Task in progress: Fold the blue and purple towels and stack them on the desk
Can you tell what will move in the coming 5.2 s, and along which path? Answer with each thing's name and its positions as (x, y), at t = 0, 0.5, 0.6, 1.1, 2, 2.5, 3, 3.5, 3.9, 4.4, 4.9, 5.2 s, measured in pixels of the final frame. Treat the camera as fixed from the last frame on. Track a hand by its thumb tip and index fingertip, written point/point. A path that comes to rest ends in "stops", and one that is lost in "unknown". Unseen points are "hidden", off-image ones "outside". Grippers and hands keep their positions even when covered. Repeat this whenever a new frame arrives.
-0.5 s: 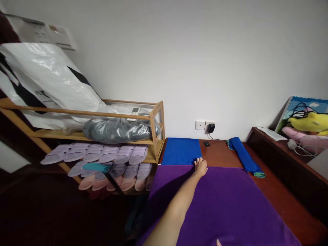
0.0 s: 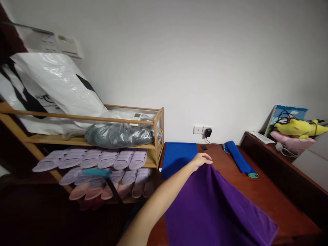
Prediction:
purple towel: (213, 208) (234, 224) (231, 220) (191, 191) (197, 193) (195, 192) (195, 188) (198, 191) (196, 223) (182, 240) (183, 210) (183, 210)
left hand: (212, 163)/(211, 160) (195, 163)/(195, 160) (186, 161)/(186, 158) (148, 152)/(154, 150) (159, 154)/(155, 148) (160, 155)/(157, 148) (156, 158)/(160, 150) (147, 158)/(149, 155) (112, 188)/(120, 177) (137, 182)/(137, 178) (156, 163)/(153, 165) (158, 161)/(158, 160)

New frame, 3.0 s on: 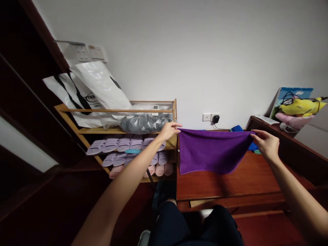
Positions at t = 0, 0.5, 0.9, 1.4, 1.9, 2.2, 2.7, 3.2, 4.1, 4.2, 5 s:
purple towel: (211, 150) (214, 148) (217, 155) (206, 177) (202, 170) (201, 173) (200, 171) (199, 168) (203, 182) (203, 183) (202, 186)
folded blue towel: (194, 136) (194, 136) (194, 136) (194, 136) (194, 136) (194, 136) (194, 136) (194, 136) (198, 146) (200, 151) (200, 151)
left hand: (181, 132)/(183, 127) (179, 128)/(178, 127) (172, 134)/(171, 133) (173, 145)/(171, 144) (177, 140)/(175, 143) (177, 141)/(176, 141) (179, 144)/(180, 144) (190, 153)/(188, 148) unknown
right hand: (251, 134)/(252, 130) (261, 133)/(263, 134) (280, 140)/(280, 138) (244, 143)/(243, 144) (228, 141)/(229, 143) (223, 142)/(224, 144) (217, 143)/(217, 144) (208, 154)/(210, 148) (218, 176)/(220, 167) (219, 179)/(221, 169) (230, 173)/(227, 171)

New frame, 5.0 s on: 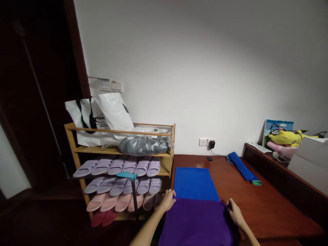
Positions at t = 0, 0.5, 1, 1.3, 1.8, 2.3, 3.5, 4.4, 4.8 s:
purple towel: (197, 224) (195, 217) (194, 213) (198, 218) (206, 216) (205, 204) (202, 189) (195, 187) (194, 190)
left hand: (173, 201)/(176, 197) (172, 199)/(171, 201) (170, 199)/(171, 200) (172, 197)/(170, 201) (171, 185)/(170, 189) (168, 173)/(164, 176) (173, 158)/(169, 160) (177, 161)/(175, 160) (182, 173)/(179, 165)
right hand: (229, 208)/(225, 205) (226, 208)/(223, 204) (222, 210)/(217, 204) (230, 213)/(228, 206) (249, 196)/(249, 192) (250, 179)/(250, 177) (236, 162)/(236, 162) (213, 162)/(214, 161) (205, 172)/(208, 167)

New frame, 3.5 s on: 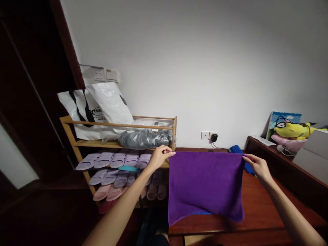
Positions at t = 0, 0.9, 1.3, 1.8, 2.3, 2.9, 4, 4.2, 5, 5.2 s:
purple towel: (206, 184) (198, 183) (196, 186) (199, 190) (199, 195) (196, 169) (196, 164) stops
folded blue towel: (202, 213) hidden hidden hidden (200, 222) (197, 185) (201, 176) stops
blue towel with white tag: (245, 160) (245, 160) (245, 160) (245, 160) (245, 160) (245, 160) (245, 160) (244, 160) (233, 187) (233, 192)
left hand: (175, 153)/(171, 154) (179, 154)/(177, 154) (184, 166)/(181, 158) (190, 195)/(192, 180) (189, 223)/(194, 203) (190, 182)/(191, 173) (190, 174)/(191, 166) (189, 174)/(191, 166) (188, 175)/(193, 167) (190, 186)/(197, 175)
right hand: (243, 157)/(242, 156) (216, 155)/(216, 155) (207, 166)/(210, 160) (207, 185)/(204, 177) (211, 214)/(210, 201) (204, 181)/(205, 173) unknown

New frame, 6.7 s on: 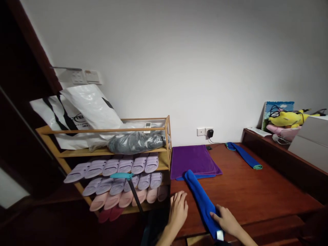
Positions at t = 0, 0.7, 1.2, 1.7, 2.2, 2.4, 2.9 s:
blue towel with white tag: (204, 204) (201, 207) (209, 206) (199, 209) (200, 209) (203, 207) (214, 204)
left hand: (183, 202)/(189, 194) (198, 213)/(203, 214) (223, 226)/(222, 223) (193, 203)/(196, 204) (179, 224)/(188, 207) (171, 218)/(178, 206) (198, 222)/(202, 206)
right hand: (211, 211)/(212, 210) (207, 207)/(209, 210) (230, 213)/(225, 202) (213, 216)/(209, 201) (229, 217)/(221, 203) (238, 214)/(228, 201) (246, 209)/(240, 201)

